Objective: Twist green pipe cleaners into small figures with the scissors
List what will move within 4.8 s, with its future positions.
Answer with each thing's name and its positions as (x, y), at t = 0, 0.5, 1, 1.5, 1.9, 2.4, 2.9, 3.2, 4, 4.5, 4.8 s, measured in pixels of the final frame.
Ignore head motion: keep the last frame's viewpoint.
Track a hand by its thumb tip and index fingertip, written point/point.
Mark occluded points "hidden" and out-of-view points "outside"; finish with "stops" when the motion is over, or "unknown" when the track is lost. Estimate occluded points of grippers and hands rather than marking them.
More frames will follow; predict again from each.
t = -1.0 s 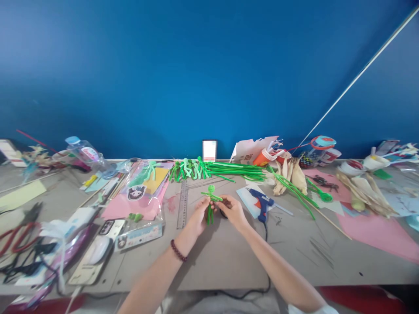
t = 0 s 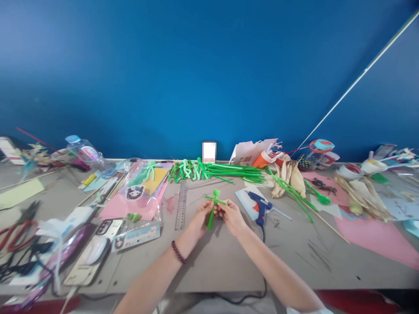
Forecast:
right hand: (227, 202)/(231, 206) (228, 204)/(231, 205) (228, 206)/(228, 206) (229, 201)/(229, 202) (227, 201)/(227, 201) (224, 205)/(222, 206) (229, 206)/(224, 202) (228, 206)/(223, 202) (228, 200)/(230, 202) (227, 201)/(225, 204) (227, 201)/(227, 204)

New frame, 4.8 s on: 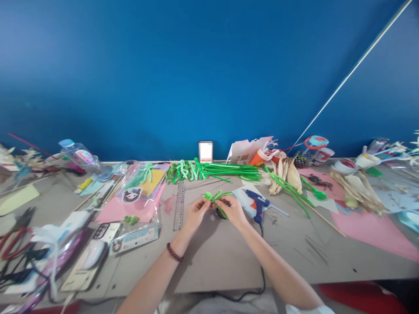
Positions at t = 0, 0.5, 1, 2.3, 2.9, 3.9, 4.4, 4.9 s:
green pipe cleaner figure: (214, 200) (213, 202) (213, 203) (210, 202) (211, 199) (210, 198) (212, 199) (220, 210)
left hand: (222, 201)/(221, 205) (223, 206)/(222, 205) (224, 207)/(222, 207) (215, 200)/(215, 201) (212, 196)/(216, 197) (218, 200)/(217, 200) (219, 204)/(220, 203) (223, 212)/(228, 210)

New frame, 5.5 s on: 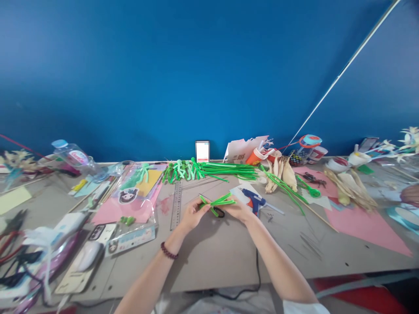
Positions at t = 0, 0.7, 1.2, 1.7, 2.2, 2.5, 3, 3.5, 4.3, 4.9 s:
green pipe cleaner figure: (215, 204) (212, 201) (207, 200) (208, 204) (210, 202) (217, 209) (213, 206) (209, 200) (214, 210) (211, 207)
left hand: (220, 205)/(220, 205) (218, 201)/(217, 205) (214, 198)/(213, 201) (218, 202)/(221, 204) (221, 205)/(220, 201) (223, 208)/(221, 204) (218, 204)/(215, 201) (210, 196)/(213, 198) (220, 209)/(220, 206) (216, 202)/(216, 199)

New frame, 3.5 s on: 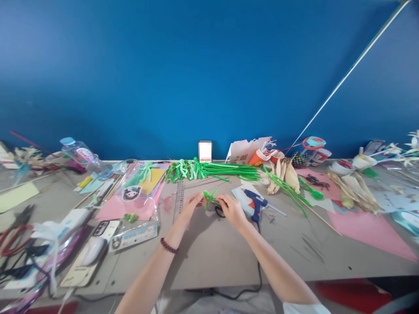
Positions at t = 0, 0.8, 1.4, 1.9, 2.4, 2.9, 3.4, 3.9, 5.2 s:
green pipe cleaner figure: (211, 199) (216, 209) (213, 206) (213, 208) (213, 200) (210, 203) (216, 205) (217, 201) (214, 204)
left hand: (213, 195)/(215, 198) (223, 209)/(222, 206) (219, 201)/(218, 198) (220, 201)/(219, 203) (216, 197)/(217, 199) (223, 203)/(222, 208) (223, 205)/(222, 209) (223, 203)/(220, 205) (222, 203)/(221, 198)
right hand: (228, 199)/(224, 201) (224, 204)/(223, 208) (224, 202)/(222, 205) (220, 203)/(222, 205) (227, 197)/(227, 199) (225, 202)/(220, 205) (224, 201)/(225, 205) stops

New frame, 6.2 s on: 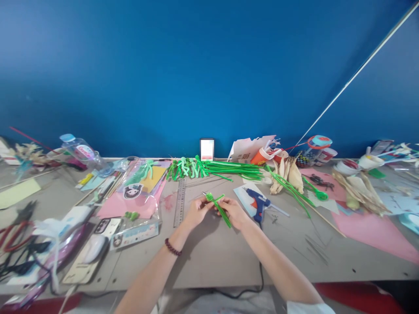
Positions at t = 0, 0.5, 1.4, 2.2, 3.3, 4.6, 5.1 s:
green pipe cleaner figure: (217, 206) (216, 197) (213, 201) (212, 196) (215, 200) stops
left hand: (226, 203)/(225, 204) (216, 195)/(220, 202) (223, 201)/(220, 204) (220, 200)/(220, 199) (223, 201)/(222, 201) (222, 200)/(222, 196) (211, 192)/(214, 191)

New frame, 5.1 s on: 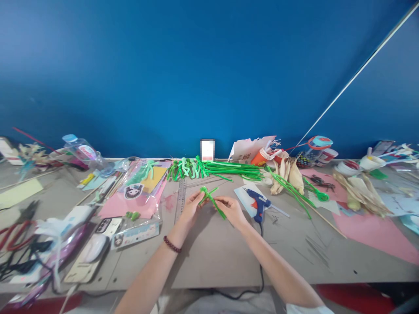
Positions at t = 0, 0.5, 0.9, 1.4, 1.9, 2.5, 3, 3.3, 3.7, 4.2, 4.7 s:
green pipe cleaner figure: (213, 201) (213, 200) (212, 200) (209, 197) (206, 197) (205, 194) (202, 194) (202, 191) (201, 191) (205, 194) (204, 196)
short green pipe cleaner: (223, 178) (223, 178) (223, 178) (223, 178) (223, 178) (223, 178) (223, 178) (218, 176) (216, 174) (212, 192) (211, 194)
left hand: (212, 192)/(214, 191) (221, 200)/(222, 197) (222, 200)/(221, 198) (221, 201)/(218, 203) (218, 196)/(216, 199) (218, 197)/(218, 200) (213, 194)/(212, 195) (213, 192)/(214, 193) (212, 192)/(212, 190) (215, 195)/(214, 193) (212, 192)/(215, 197)
right hand: (224, 201)/(221, 200) (225, 201)/(223, 200) (220, 206)/(218, 206) (217, 209)/(217, 212) (218, 205)/(214, 214) (217, 208)/(218, 218) (227, 202)/(228, 205) (230, 178)/(229, 178) (232, 176)/(230, 176) (227, 194)/(223, 194) (226, 197)/(221, 197)

